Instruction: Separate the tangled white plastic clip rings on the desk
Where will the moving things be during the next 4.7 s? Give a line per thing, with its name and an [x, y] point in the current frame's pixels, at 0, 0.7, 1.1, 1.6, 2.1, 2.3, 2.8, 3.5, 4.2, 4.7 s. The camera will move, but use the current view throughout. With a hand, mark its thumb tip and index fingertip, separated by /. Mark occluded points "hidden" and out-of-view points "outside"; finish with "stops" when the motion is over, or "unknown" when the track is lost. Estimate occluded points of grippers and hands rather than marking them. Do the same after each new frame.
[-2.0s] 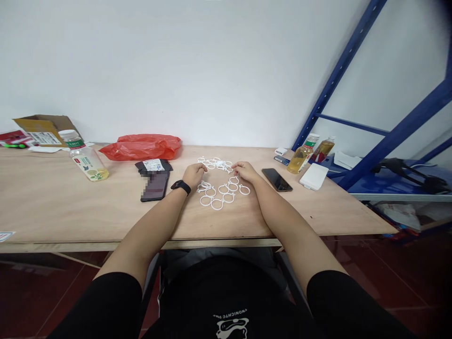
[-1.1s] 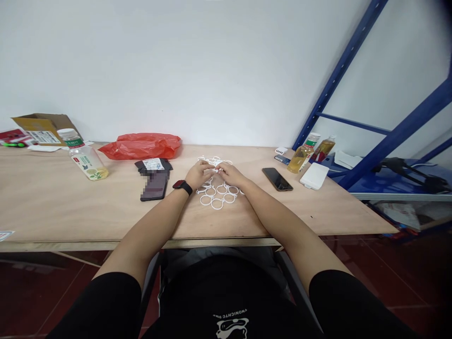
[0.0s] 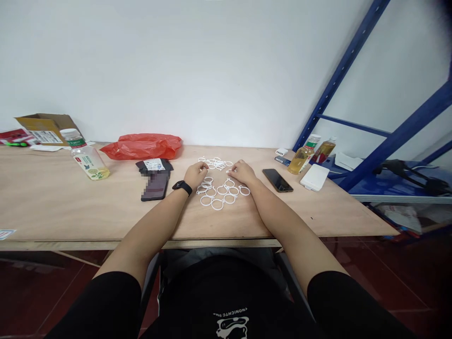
white plastic clip ring: [230, 172] [231, 168] [235, 169] [234, 170] [223, 181] stops
white plastic clip ring: [206, 168] [207, 174] [210, 174] [212, 181] hidden hidden hidden hidden hidden hidden
left hand: [205, 170]/[208, 169] [204, 171]/[209, 173] [211, 175]/[212, 173] [210, 170]/[210, 172] [216, 176]/[215, 178] [215, 176]/[215, 178] [214, 175]/[214, 178] [206, 173]/[209, 169] [211, 177]/[212, 174] [205, 165]/[206, 165]
right hand: [229, 173]/[232, 171] [233, 170]/[229, 168] [235, 168]/[231, 168] [237, 167]/[233, 170] [227, 175]/[223, 175] [228, 167]/[224, 166] [225, 169]/[223, 165] [226, 174]/[219, 172] [225, 171]/[221, 170] [227, 170]/[223, 169]

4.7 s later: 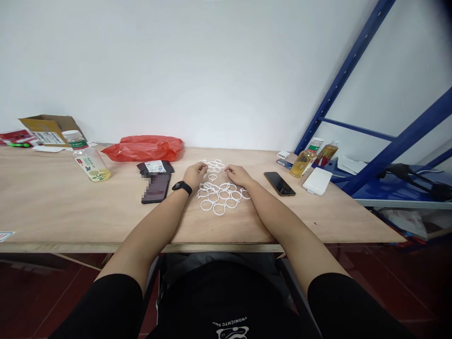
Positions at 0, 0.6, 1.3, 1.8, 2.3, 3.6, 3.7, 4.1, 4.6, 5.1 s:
white plastic clip ring: hidden hidden hidden [217, 170] [230, 172] [232, 170] stops
left hand: [206, 167]/[207, 168] [203, 171]/[206, 169] [202, 169]/[207, 166] [204, 171]/[207, 167] [202, 170]/[208, 170] [214, 184]/[216, 176] [213, 184]/[216, 176] [211, 168]/[207, 168] [203, 159]/[202, 161] [202, 165]/[204, 164]
right hand: [229, 172]/[224, 171] [231, 170]/[227, 173] [227, 172]/[227, 175] [219, 175]/[215, 172] [229, 170]/[229, 168] [235, 169]/[231, 164] [235, 169]/[231, 164] [236, 169]/[231, 164] [234, 167]/[230, 165] [233, 169]/[229, 168]

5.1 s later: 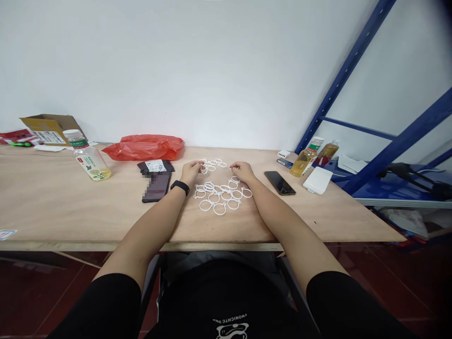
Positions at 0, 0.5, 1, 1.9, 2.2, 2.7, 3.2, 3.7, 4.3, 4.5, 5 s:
white plastic clip ring: [234, 169] [232, 172] [226, 173] [219, 179] stops
white plastic clip ring: [203, 169] [204, 173] [204, 175] [210, 175] [208, 180] [208, 180] [208, 180] [208, 180] [208, 180] [208, 180] hidden
white plastic clip ring: hidden hidden hidden hidden hidden [214, 168] [218, 166] [236, 163] [234, 166] [234, 167] [225, 168]
left hand: [202, 164]/[204, 164] [201, 166]/[204, 167] [200, 168]/[205, 170] [209, 177]/[214, 175] [205, 171]/[209, 169] [203, 169]/[205, 167] [207, 163]/[204, 164] [200, 165]/[202, 166] [201, 169]/[202, 172] [202, 169]/[203, 172] [204, 173]/[208, 171]
right hand: [233, 169]/[230, 167] [235, 169]/[231, 171] [226, 175]/[222, 172] [221, 169]/[218, 164] [216, 172]/[211, 170] [217, 171]/[213, 171] [219, 168]/[215, 166] [236, 163]/[232, 161] [237, 164]/[233, 166] [237, 164]/[233, 168] [228, 170]/[222, 165]

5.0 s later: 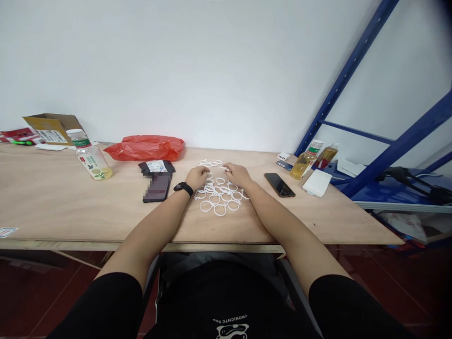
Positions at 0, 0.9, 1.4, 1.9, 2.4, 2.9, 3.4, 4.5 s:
white plastic clip ring: hidden [211, 168] [217, 166] [216, 167] [230, 167] [238, 169] stops
white plastic clip ring: hidden hidden [207, 166] [205, 167] [203, 167] [204, 169] [204, 171] [212, 179]
left hand: [205, 174]/[209, 172] [200, 170]/[204, 170] [206, 168]/[207, 164] [205, 164]/[205, 164] [202, 165]/[204, 163] [201, 166]/[205, 165] [201, 166]/[205, 166] [207, 178]/[213, 177]
right hand: [229, 172]/[223, 166] [215, 171]/[211, 169] [220, 169]/[217, 169] [219, 169]/[213, 165] [231, 164]/[229, 160] [240, 166]/[238, 162] [237, 168]/[236, 164] [239, 168]/[237, 166]

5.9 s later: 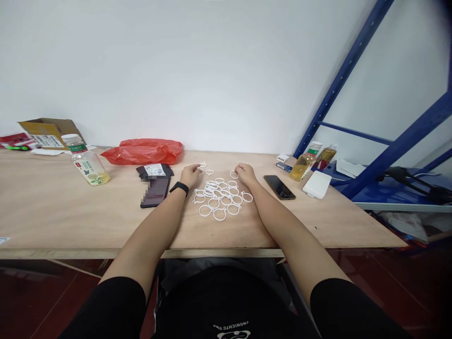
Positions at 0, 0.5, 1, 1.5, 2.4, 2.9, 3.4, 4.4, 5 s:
white plastic clip ring: [201, 167] [201, 171] [201, 172] [204, 174] [203, 176] [205, 176] [204, 178] [203, 179] hidden
white plastic clip ring: [209, 171] [209, 171] [209, 171] [224, 168] [227, 180] stops
left hand: [200, 169]/[200, 165] [200, 165]/[199, 163] [200, 165]/[201, 166] [201, 170]/[203, 170] [202, 170]/[206, 170] [204, 172]/[206, 170] [202, 172]/[204, 173] [201, 174]/[206, 176] [205, 173]/[205, 170]
right hand: [238, 170]/[235, 173] [230, 175]/[226, 175] [213, 175]/[206, 171] [223, 166]/[221, 166] [241, 171]/[237, 171] [241, 172]/[237, 171] [241, 171]/[237, 175] [236, 175]/[234, 174] [234, 174]/[232, 174]

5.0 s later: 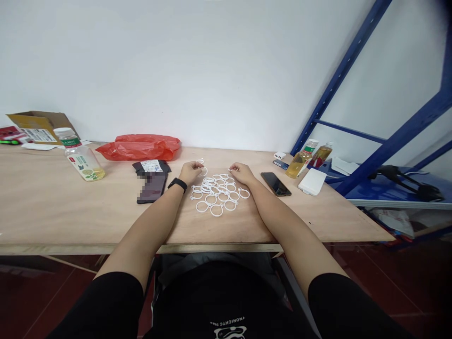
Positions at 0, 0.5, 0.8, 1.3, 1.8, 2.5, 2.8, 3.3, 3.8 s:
white plastic clip ring: hidden [201, 162] [195, 164] [219, 162] [225, 171] stops
white plastic clip ring: [201, 162] [195, 162] [190, 161] [194, 162] [199, 165] [200, 171] [202, 171] [204, 168] [199, 173]
left hand: [202, 170]/[203, 166] [194, 162]/[192, 159] [191, 158]/[189, 156] [196, 159]/[195, 158] [197, 163]/[196, 158] [199, 166]/[201, 164] stops
right hand: [231, 171]/[229, 170] [207, 163]/[204, 162] [202, 167]/[195, 164] [218, 162]/[215, 160] [242, 167]/[238, 166] [238, 172]/[233, 175] [233, 176]/[229, 171] [233, 177]/[228, 176] [233, 178]/[228, 176]

